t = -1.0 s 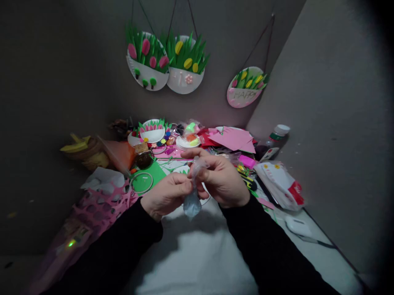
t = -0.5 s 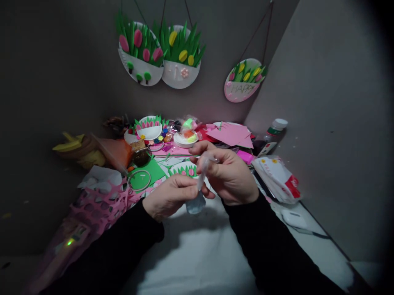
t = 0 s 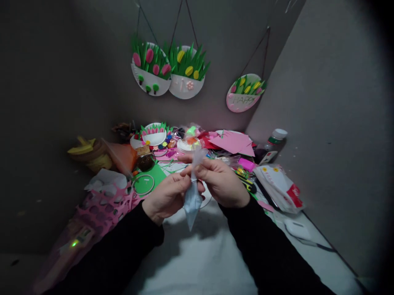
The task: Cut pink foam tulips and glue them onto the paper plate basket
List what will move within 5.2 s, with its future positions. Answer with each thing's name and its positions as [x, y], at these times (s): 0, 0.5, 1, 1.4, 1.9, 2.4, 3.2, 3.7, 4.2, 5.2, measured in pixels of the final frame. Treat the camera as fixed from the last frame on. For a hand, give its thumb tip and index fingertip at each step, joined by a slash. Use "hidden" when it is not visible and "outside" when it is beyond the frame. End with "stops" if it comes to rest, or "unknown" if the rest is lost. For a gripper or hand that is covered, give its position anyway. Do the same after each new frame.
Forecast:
clear piping bag of light blue paste: [193, 191] [197, 186] [209, 187] [209, 190] [192, 172] [193, 186] [205, 182] [202, 187] [196, 180] [184, 176]
left hand: [191, 179]/[200, 184] [198, 184]/[202, 197] [210, 190]/[216, 198] [205, 189]/[218, 196] [195, 176]/[199, 178] [197, 179]/[201, 185] [205, 183]/[207, 196] [202, 189]/[201, 200] [201, 183]/[199, 190] [187, 170]/[188, 177]
right hand: [191, 168]/[181, 174] [198, 166]/[196, 177] [213, 160]/[211, 175] [219, 158]/[217, 172] [197, 164]/[193, 163] [192, 168]/[180, 172] [202, 158]/[199, 172] [203, 164]/[196, 178] [193, 169]/[185, 181] [176, 181]/[172, 169]

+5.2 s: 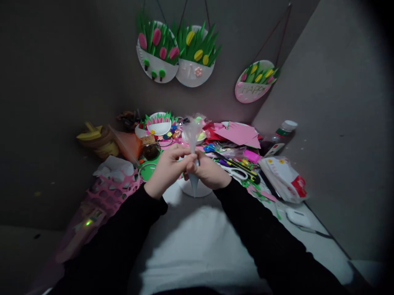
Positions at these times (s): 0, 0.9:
clear piping bag of light blue paste: [193, 162] [211, 166]
left hand: [196, 156]/[197, 164] [202, 185]/[210, 156]
right hand: [187, 166]/[180, 155] [204, 153]/[206, 173]

